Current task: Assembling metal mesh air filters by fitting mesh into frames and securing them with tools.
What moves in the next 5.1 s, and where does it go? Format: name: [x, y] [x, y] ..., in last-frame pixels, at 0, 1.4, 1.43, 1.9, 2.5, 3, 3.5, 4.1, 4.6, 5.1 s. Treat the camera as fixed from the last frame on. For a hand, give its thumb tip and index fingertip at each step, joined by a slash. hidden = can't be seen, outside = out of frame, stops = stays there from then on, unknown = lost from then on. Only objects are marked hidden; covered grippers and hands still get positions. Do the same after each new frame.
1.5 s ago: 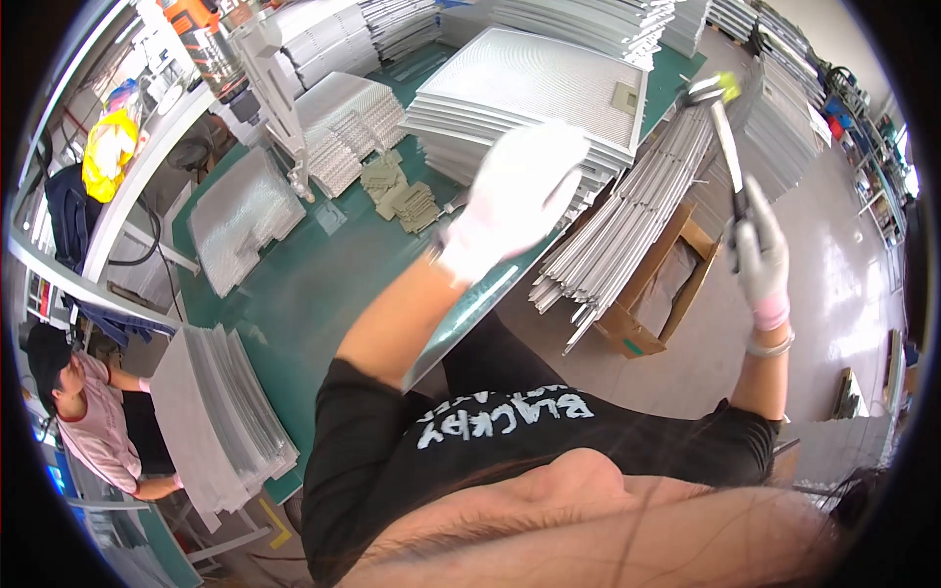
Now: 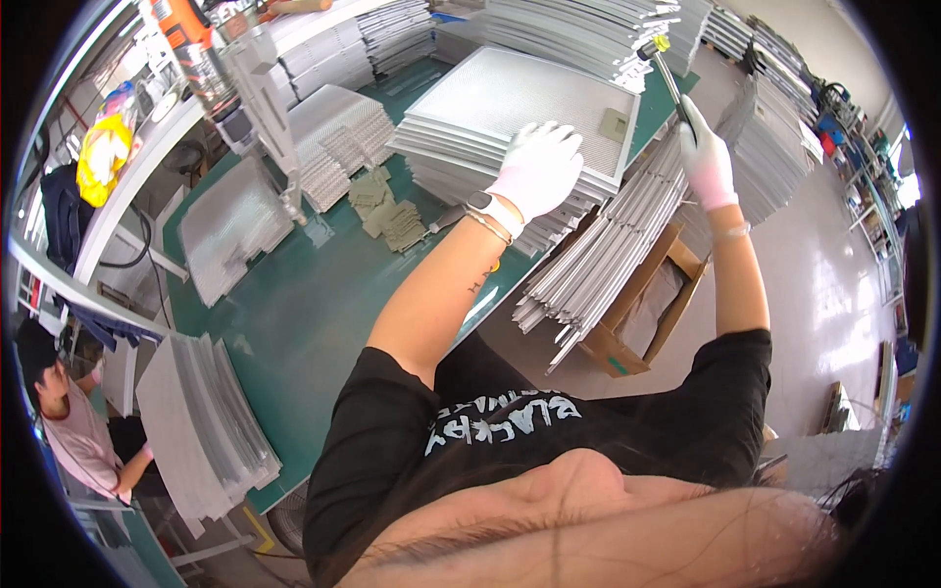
mallet with yellow-green tip and black grip: [672, 88] hidden hidden [360, 299] stops
notched metal mesh sheet: [169, 434] [169, 434] [169, 434] [267, 369] [302, 347] hidden hidden hidden hidden hidden
notched metal mesh sheet: [231, 223] [200, 244] [195, 250] [162, 201] [272, 322] [299, 334] [309, 334] [312, 333] [321, 337] [321, 337]
notched metal mesh sheet: [332, 125] [332, 125] [332, 125] [332, 125] [332, 125] [332, 125] [332, 125] [332, 125] [308, 131] [306, 124]
left hand: [575, 159]/[573, 141] [187, 519]/[170, 520] [172, 525]/[160, 526] [344, 458]/[295, 442] [277, 411]/[281, 383] [329, 397]/[297, 395] [331, 399]/[300, 395] [328, 399]/[288, 389] [316, 408]/[281, 392] [315, 423]/[281, 408]
right hand: [685, 127]/[684, 100] [250, 201]/[242, 187] [243, 197]/[231, 182] [262, 123]/[251, 104] [393, 300]/[375, 276] [384, 326]/[373, 304] [388, 333]/[375, 310] [384, 327]/[374, 308] [295, 158]/[317, 141] [290, 144]/[315, 118]

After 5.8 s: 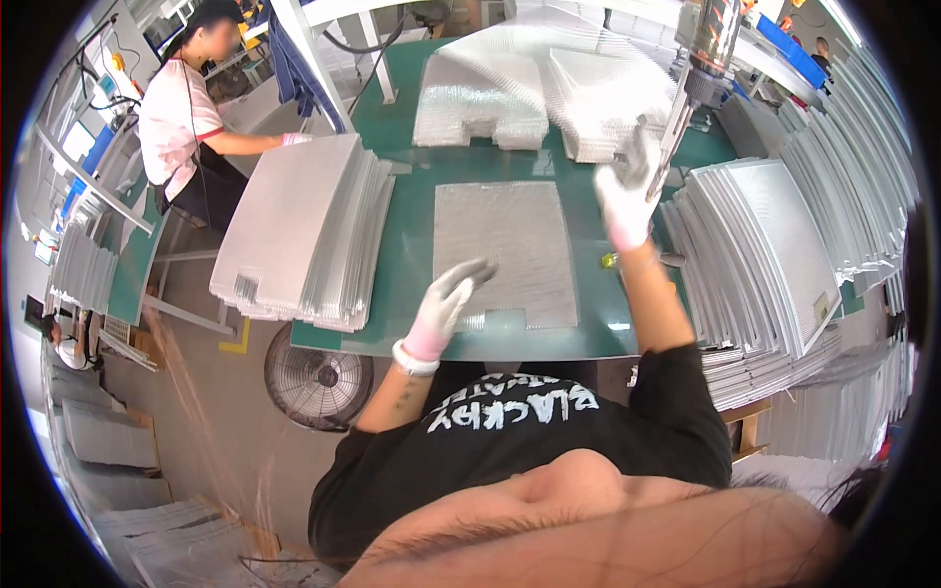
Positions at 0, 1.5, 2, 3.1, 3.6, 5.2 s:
notched metal mesh sheet: [566, 73] [506, 251] [504, 286] [507, 293] [513, 293] [516, 277]
olive plastic latch: hidden [634, 223] [628, 229] [516, 382] [522, 368] [523, 332]
left hand: [475, 285]/[480, 255] [467, 293]/[447, 245] [493, 390]/[491, 378] [502, 376]/[506, 389] [516, 396]/[524, 388] [558, 389]/[576, 385]
right hand: [598, 175]/[640, 138] [582, 271]/[588, 250] [622, 254]/[625, 249] [547, 363]/[542, 373] [523, 375]/[508, 380] [528, 420]/[524, 419]

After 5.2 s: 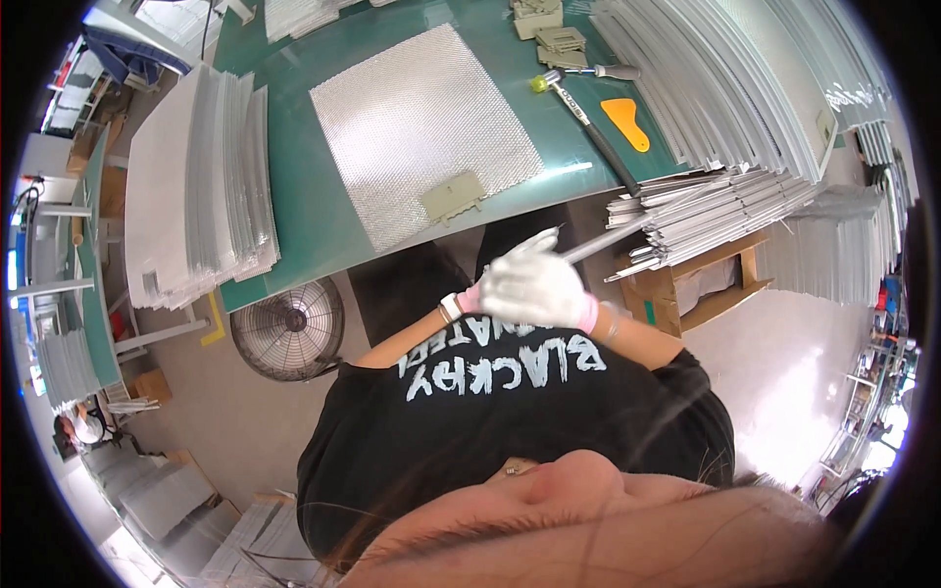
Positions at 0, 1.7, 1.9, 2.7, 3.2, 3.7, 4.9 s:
notched metal mesh sheet: [422, 132] [422, 132] [422, 132] [397, 132] [389, 92] [379, 113] outside
olive plastic latch: [453, 196] [453, 196] [453, 196] [403, 209] [393, 153] [396, 170] [350, 116]
aluminium frame strip: [595, 245] [560, 333] [591, 331] [537, 207] [513, 188] [524, 190] [568, 187]
left hand: [526, 253]/[547, 242] [365, 295]/[385, 316] [415, 297]/[429, 309] [480, 176]/[495, 163] [466, 110]/[490, 114] [474, 143]/[504, 135] [243, 173]/[231, 148]
right hand: [496, 304]/[489, 304] [819, 219]/[802, 217] [705, 84]/[676, 91] [531, 199]/[535, 155] [509, 190]/[508, 151] [470, 107]/[477, 109] [540, 24]/[574, 55]

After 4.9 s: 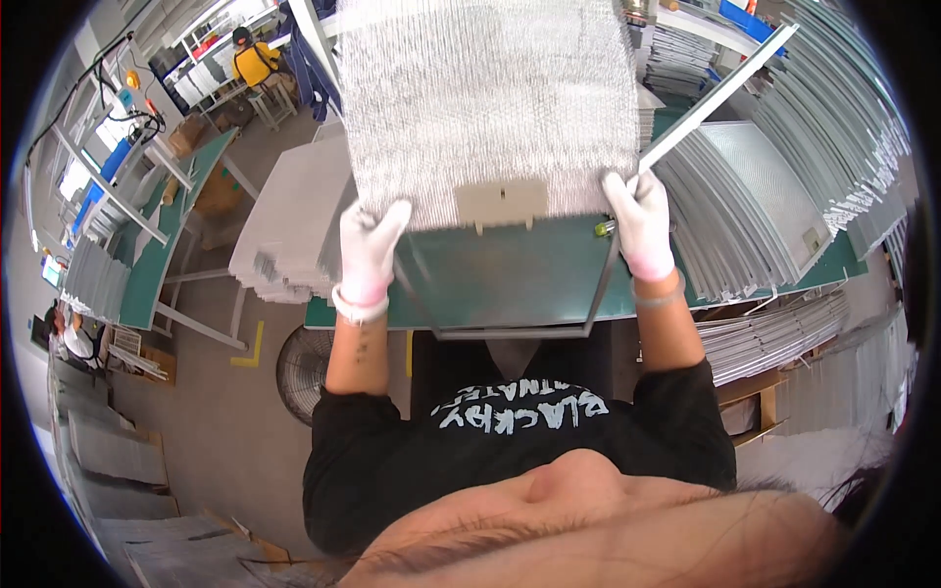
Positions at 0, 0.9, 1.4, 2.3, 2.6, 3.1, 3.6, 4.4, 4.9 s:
notched metal mesh sheet: [493, 103] [508, 185] [509, 183] [518, 214] [526, 258] [527, 281] [515, 202] [509, 199] [520, 265]
olive plastic latch: [501, 201] [514, 276] [511, 240] [510, 241] [509, 242] [517, 250] [512, 245] [504, 235] hidden
aluminium frame strip: [606, 279] [603, 273] [593, 251] [669, 190] [596, 254] [597, 267] [661, 171] [596, 218] [590, 251]
left hand: [404, 214]/[402, 195] [424, 207]/[414, 178] [432, 216]/[431, 206] [397, 273]/[436, 229] [402, 355]/[485, 332] [477, 312]/[511, 300] [435, 222]/[430, 210] [433, 195]/[423, 186] [437, 348]/[486, 306]
right hand: [603, 178]/[619, 199] [608, 187]/[605, 170] [629, 197]/[636, 204] [642, 225]/[641, 198] [664, 318]/[643, 309] [649, 316]/[639, 303] [616, 196]/[621, 180] [619, 163]/[618, 156] [650, 268]/[638, 262]

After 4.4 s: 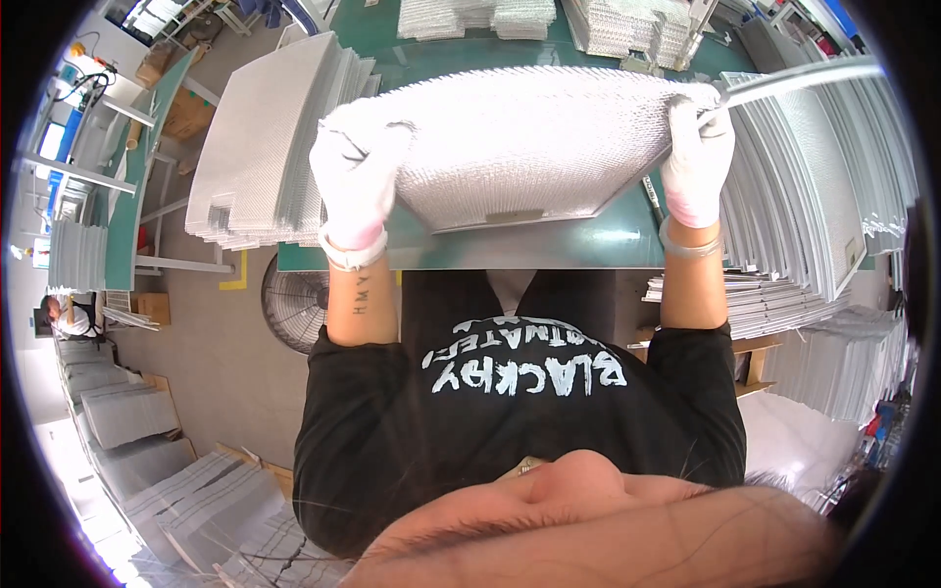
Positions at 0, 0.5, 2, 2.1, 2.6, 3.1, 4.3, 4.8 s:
notched metal mesh sheet: [522, 147] [538, 285] [521, 154] [519, 152] [517, 156] [499, 173] [476, 161] [483, 167]
olive plastic latch: [515, 216] hidden hidden hidden [514, 237] [499, 247] [485, 245] [486, 248]
aluminium frame strip: [640, 179] [626, 224] [638, 195] [640, 193] [647, 188] [627, 211] [476, 161] [483, 167]
left hand: [409, 129]/[393, 119] [423, 334]/[483, 269] [393, 139]/[385, 131] [387, 134]/[378, 124] [392, 125]/[380, 116] [407, 126]/[389, 105] [371, 97]/[329, 68] [367, 104]/[328, 90]
right hand: [673, 101]/[671, 92] [698, 267]/[681, 245] [662, 119]/[700, 101] [672, 116]/[726, 70] [691, 112]/[664, 57] [611, 124]/[551, 85] [580, 103]/[501, 66] [493, 96]/[453, 70]

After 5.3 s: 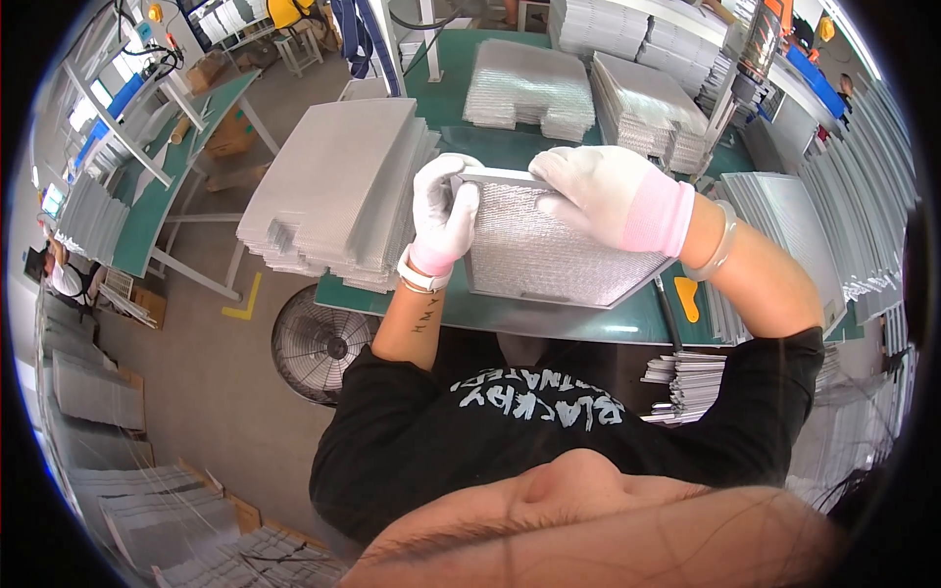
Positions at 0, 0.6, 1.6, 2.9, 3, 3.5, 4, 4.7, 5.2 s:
mallet with yellow-green tip and black grip: [662, 298] [661, 289] [676, 317] [769, 238] [790, 233] [842, 251] [814, 254] [761, 259] [712, 273]
notched metal mesh sheet: [547, 243] [527, 195] [529, 265] [579, 178] stops
olive plastic latch: [541, 297] hidden [465, 233] [526, 145] stops
aluminium frame strip: [547, 243] [528, 192] [529, 265] [579, 178] stops
left hand: [474, 189]/[460, 161] [653, 238]/[674, 235] [564, 361]/[590, 346] [683, 225]/[671, 210] [680, 222]/[669, 210] [676, 226]/[669, 207] [678, 227]/[669, 198] stops
right hand: [554, 208]/[544, 173] [667, 317]/[675, 297] [678, 356]/[684, 324] [773, 298]/[783, 253] [787, 296]/[798, 249] [809, 307]/[834, 264] [772, 312]/[795, 268] [753, 312]/[764, 267] [724, 317]/[721, 275]

